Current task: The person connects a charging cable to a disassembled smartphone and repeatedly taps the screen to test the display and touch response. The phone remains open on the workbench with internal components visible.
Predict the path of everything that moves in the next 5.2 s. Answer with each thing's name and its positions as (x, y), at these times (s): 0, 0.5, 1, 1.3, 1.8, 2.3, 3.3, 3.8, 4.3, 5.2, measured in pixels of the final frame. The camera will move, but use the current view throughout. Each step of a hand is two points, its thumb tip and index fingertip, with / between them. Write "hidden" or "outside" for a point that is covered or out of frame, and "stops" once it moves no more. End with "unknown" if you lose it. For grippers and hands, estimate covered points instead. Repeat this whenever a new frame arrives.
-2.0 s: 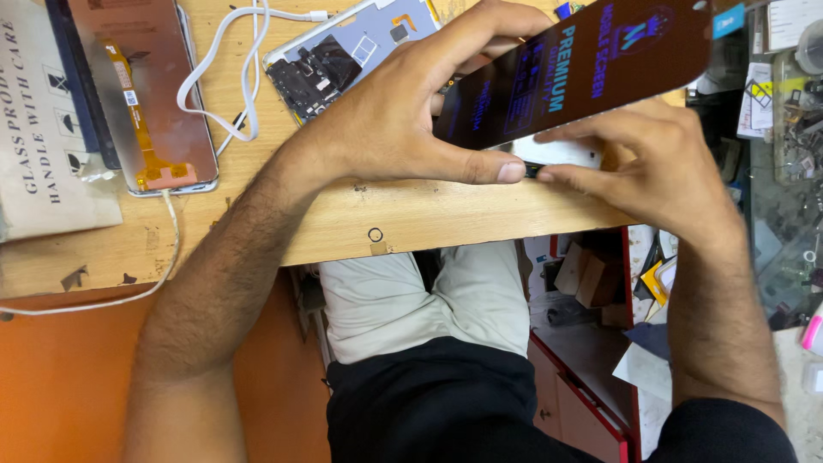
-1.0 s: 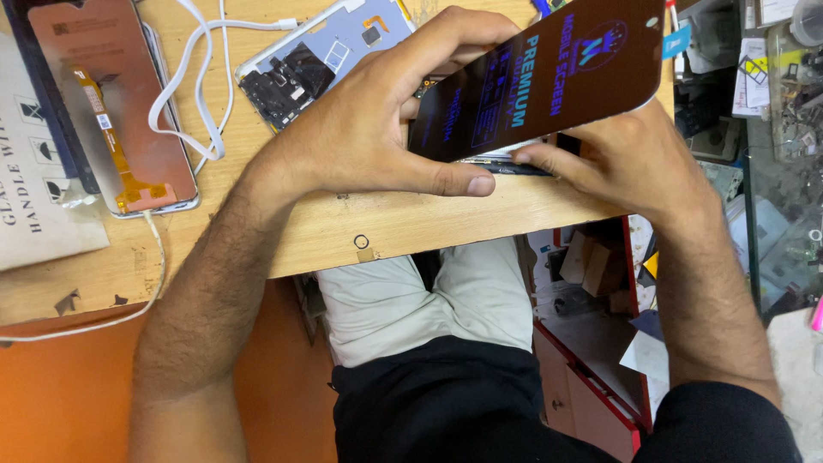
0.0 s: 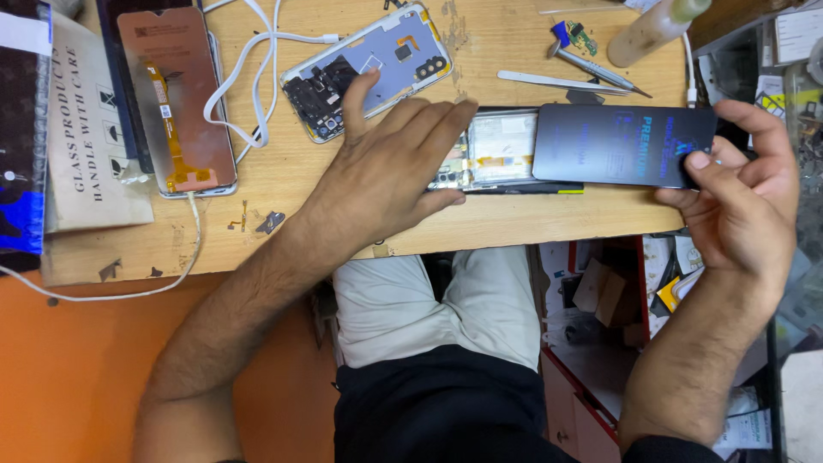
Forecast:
black replacement screen with blue PREMIUM lettering: (624, 145) (591, 148) (595, 142) stops
open phone body with exposed battery and board: (495, 149) (472, 163) (453, 165) (446, 167) (461, 162) (466, 161) (471, 169) (474, 167) (477, 165) (467, 162)
left hand: (463, 204)/(470, 100) (440, 222)/(427, 149) (443, 220)/(420, 136) (440, 219)/(421, 134) (440, 215)/(436, 158) (437, 221)/(434, 155) (429, 222)/(434, 155) (429, 214)/(431, 161) (423, 218)/(429, 165) (432, 209)/(437, 202)
right hand: (697, 150)/(724, 104) (638, 161)/(668, 122) (476, 168)/(453, 151) (475, 166)/(449, 153) (481, 188)/(460, 131) (491, 203)/(469, 141) (493, 207)/(473, 146) (497, 206)/(477, 145) (505, 206)/(512, 201) (477, 207)/(484, 204)

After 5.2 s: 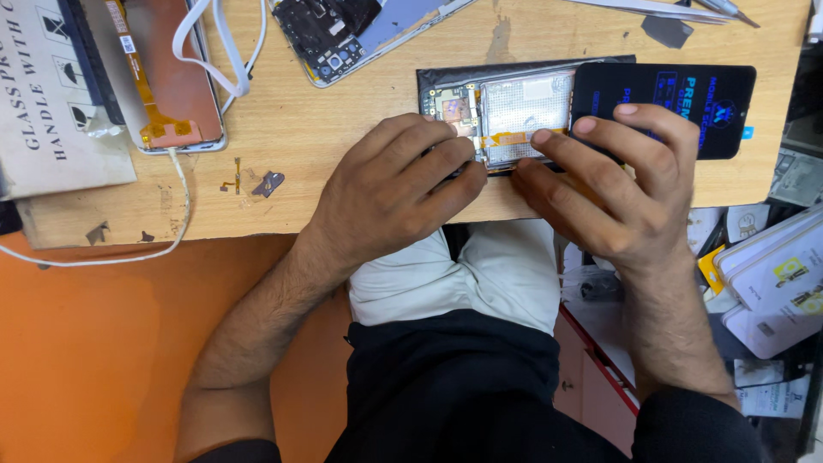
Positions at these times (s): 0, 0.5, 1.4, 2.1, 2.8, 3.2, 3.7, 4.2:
left hand: (464, 175)/(471, 167) (462, 174)/(465, 169) (463, 177)/(472, 168) (464, 173)/(469, 169) (466, 171)/(467, 168) (464, 170)/(466, 168) (464, 171)/(466, 167) (479, 188)/(467, 163)
right hand: (519, 174)/(529, 171) (506, 184)/(545, 168) (506, 191)/(541, 168) (510, 189)/(542, 169) (513, 183)/(540, 161) stops

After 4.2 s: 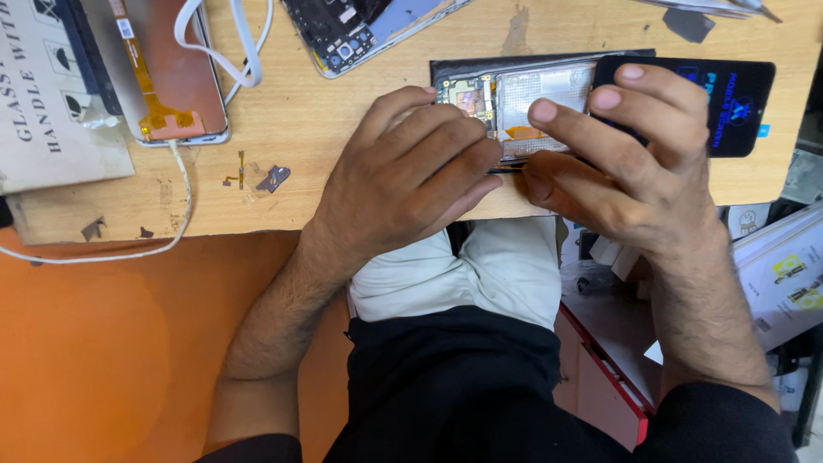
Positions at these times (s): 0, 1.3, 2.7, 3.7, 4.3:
left hand: (490, 181)/(480, 154) (506, 171)/(508, 119) (545, 234)/(513, 117) (539, 236)/(501, 125) (535, 228)/(503, 125)
right hand: (524, 175)/(544, 163) (529, 171)/(544, 173) (541, 185)/(551, 149) (541, 186)/(554, 147) (547, 185)/(566, 179)

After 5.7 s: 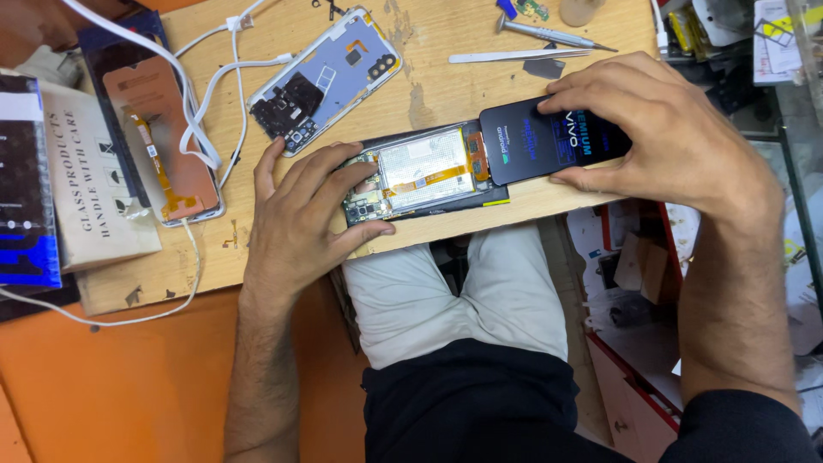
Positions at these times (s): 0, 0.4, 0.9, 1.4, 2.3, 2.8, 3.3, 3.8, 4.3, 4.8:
black replacement screen with blue PREMIUM lettering: (561, 134) (558, 138) (560, 133) (552, 138) (557, 147) (557, 147) (539, 126) (552, 125) (583, 113) (577, 119)
open phone body with exposed battery and board: (415, 172) (412, 175) (406, 176) (405, 177) (408, 186) (408, 186) (404, 165) (413, 151) (429, 152) (429, 152)
left hand: (392, 240)/(369, 172) (386, 240)/(366, 173) (385, 239)/(359, 172) (389, 241)/(342, 166) (617, 270)/(620, 233) (497, 306)/(498, 273) (412, 220)/(383, 139) (416, 214)/(385, 129) (346, 198)/(328, 189) (310, 239)/(302, 226)
right hand: (563, 179)/(553, 107) (563, 189)/(557, 109) (618, 102)/(632, 82) (558, 183)/(574, 84) (788, 397)/(747, 338) (687, 227)/(705, 212) (525, 172)/(542, 75) (538, 167)/(568, 71) (601, 144)/(640, 66) (598, 148)/(641, 77)

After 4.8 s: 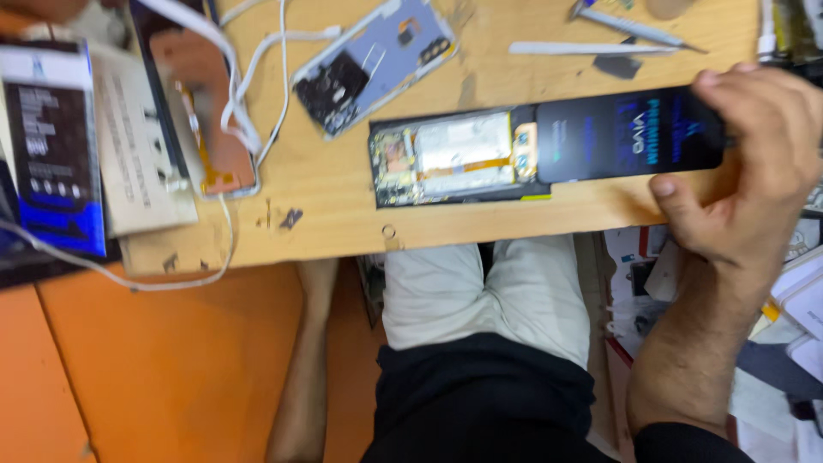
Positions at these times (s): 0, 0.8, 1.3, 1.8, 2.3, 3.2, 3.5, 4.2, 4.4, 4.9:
black replacement screen with blue PREMIUM lettering: (630, 134) (650, 149) (629, 128) stops
left hand: (337, 226)/(330, 212) (577, 309)/(571, 299) (565, 310)/(563, 298) (570, 308)/(566, 298) (570, 310)/(563, 301) (554, 305)/(551, 299) (571, 313)/(568, 304) (554, 294)/(545, 287) (552, 296)/(549, 290) (576, 265)/(607, 254)
right hand: (649, 170)/(711, 95) (681, 152)/(745, 87) outside outside outside (821, 74)/outside outside (791, 36)/(798, 27) (787, 32)/(798, 19) (773, 40)/(783, 33)

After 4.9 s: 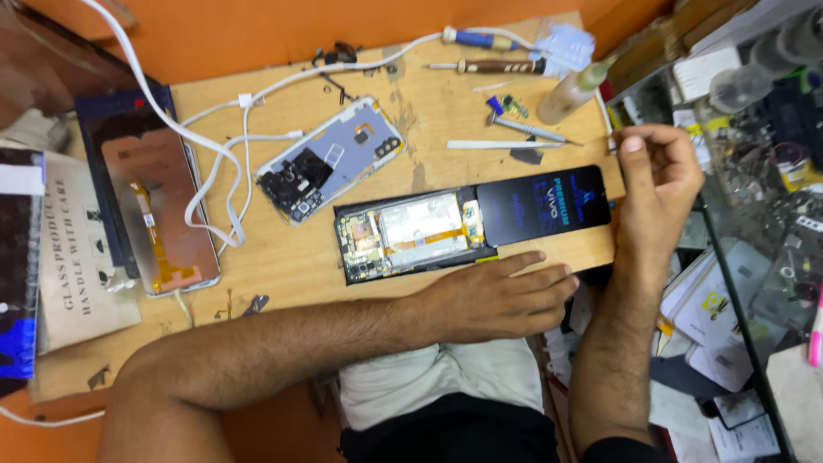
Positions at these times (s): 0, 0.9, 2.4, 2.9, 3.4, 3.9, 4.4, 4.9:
left hand: (529, 317)/(552, 304) (521, 302)/(526, 290) (534, 325)/(540, 312) (506, 314)/(497, 311) (519, 314)/(507, 310) (466, 172)/(456, 173) (343, 151)/(334, 161) (359, 158)/(352, 154)
right hand: (627, 139)/(632, 134) (635, 132)/(631, 135) (762, 144)/(715, 194) (755, 137)/(708, 192) (728, 134)/(699, 189) (714, 130)/(688, 154) (654, 116)/(651, 123) (636, 145)/(617, 153)

